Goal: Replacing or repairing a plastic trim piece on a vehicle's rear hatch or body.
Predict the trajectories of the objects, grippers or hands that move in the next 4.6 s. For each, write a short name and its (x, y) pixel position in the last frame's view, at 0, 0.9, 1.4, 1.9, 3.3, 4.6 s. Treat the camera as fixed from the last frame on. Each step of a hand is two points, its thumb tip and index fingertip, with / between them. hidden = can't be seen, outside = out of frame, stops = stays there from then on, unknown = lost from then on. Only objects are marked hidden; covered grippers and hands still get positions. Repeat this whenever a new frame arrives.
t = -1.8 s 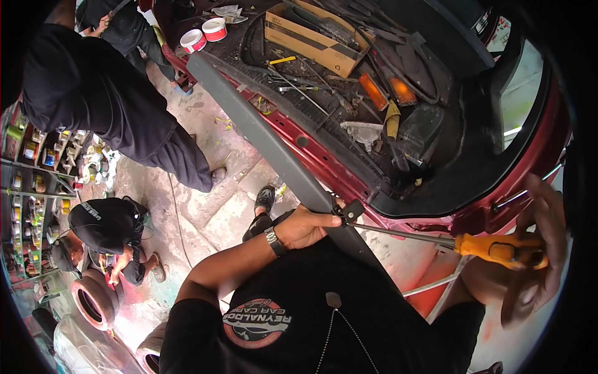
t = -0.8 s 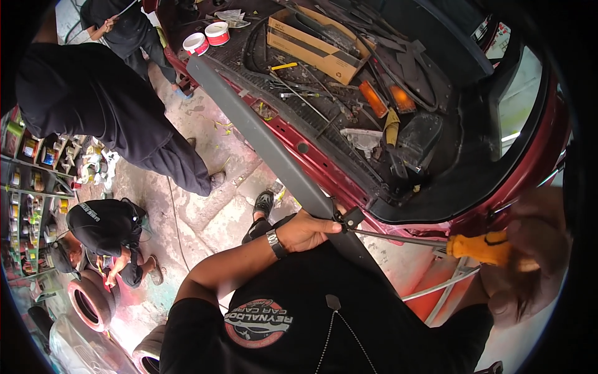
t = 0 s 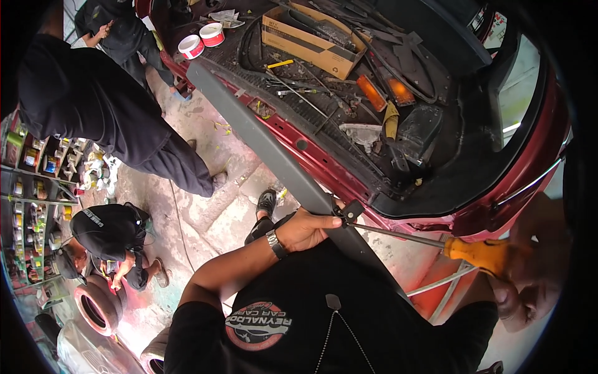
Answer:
long gray plastic trim piece: (294, 180) (298, 178) (285, 170) (278, 156) (300, 235) (200, 296)
orange-handled screwdriver: (452, 248) (477, 202) hidden hidden (392, 252) outside
left hand: (340, 223)/(345, 204) (335, 225)/(342, 209) (324, 215)/(329, 201) (322, 199)/(327, 184) (320, 281)/(330, 262) (261, 368)/(264, 358)
right hand: (505, 283)/(519, 254) (536, 201)/(528, 171) (367, 163)/(365, 158) (364, 165)/(361, 161) (381, 227)/(381, 223) outside

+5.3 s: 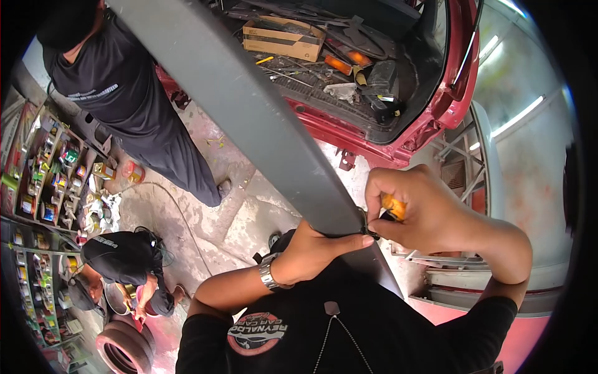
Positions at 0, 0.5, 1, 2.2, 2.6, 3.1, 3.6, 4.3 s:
long gray plastic trim piece: (294, 164) (311, 162) (313, 157) (305, 158) (313, 158) (319, 162) (323, 166) (316, 167)
orange-handled screwdriver: (392, 208) (394, 192) (383, 174) (385, 181) (395, 184) (394, 191) (396, 195) (391, 198)
left hand: (367, 241)/(363, 229) (369, 228)/(367, 217) (362, 217)/(364, 211) (359, 223)/(353, 214) (363, 221)/(360, 216) (367, 227)/(362, 220) (368, 234)/(362, 224) (359, 236)/(355, 225)
right hand: (382, 225)/(387, 211) (378, 214)/(384, 200) (367, 210)/(370, 181) (363, 206)/(374, 184) (371, 209)/(386, 188) (376, 212)/(384, 194) (380, 217)/(384, 198) (375, 222)/(380, 202)

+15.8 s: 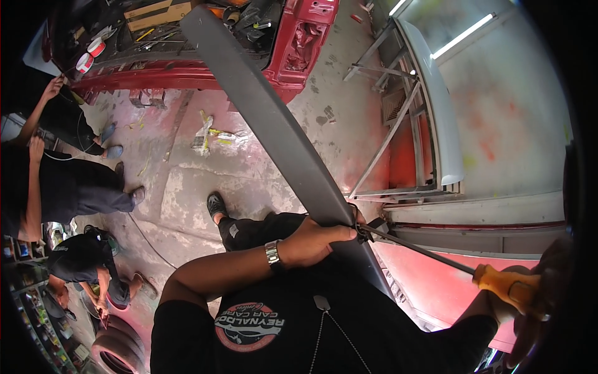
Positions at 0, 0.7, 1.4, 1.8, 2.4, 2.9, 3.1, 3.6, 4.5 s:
long gray plastic trim piece: (301, 168) (301, 168) (281, 180) (281, 179) (279, 177) (280, 177) (278, 179) (277, 183) (276, 178)
orange-handled screwdriver: (480, 275) (487, 283) (475, 252) (483, 241) (498, 220) (498, 239) (485, 247) (480, 251) (473, 250)
left hand: (352, 234)/(357, 219) (344, 233)/(350, 216) (330, 231)/(337, 214) (326, 227)/(334, 211) (327, 229)/(334, 211) (330, 230)/(337, 211) stops
right hand: (524, 329)/(540, 289) (507, 351)/(542, 274) (496, 301)/(526, 249) (483, 299)/(514, 244) (498, 248)/(528, 192) (497, 283)/(530, 226) (491, 278)/(525, 234) (487, 290)/(522, 239) (483, 319)/(530, 224)

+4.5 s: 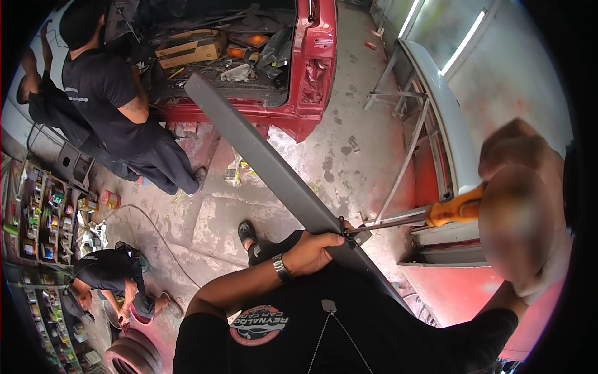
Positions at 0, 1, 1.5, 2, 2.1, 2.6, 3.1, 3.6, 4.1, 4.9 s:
long gray plastic trim piece: (293, 194) (272, 167) (260, 159) (230, 141) (224, 139) (199, 126) (189, 122) (157, 138) (150, 148) (142, 151)
orange-handled screwdriver: (436, 215) (414, 192) (379, 164) (295, 103) (267, 100) (194, 85) (166, 68) (189, 105) (224, 105) (180, 113)
left hand: (340, 240)/(348, 226) (332, 223)/(343, 211) (318, 211)/(330, 210) (288, 191)/(302, 185) (281, 186)/(295, 175) (249, 170)/(261, 160) (228, 165)/(237, 153) (203, 173)/(201, 159) (207, 172)/(205, 162) (203, 177)/(199, 170)
right hand: (461, 283)/(503, 186) (458, 193)/(447, 158) (403, 160)/(418, 119) (332, 93)/(341, 53) (315, 83)/(308, 51) (215, 70)/(229, 35) (184, 41)/(178, 21) (210, 71)/(191, 46) (256, 70)/(226, 51) (195, 72)/(175, 68)

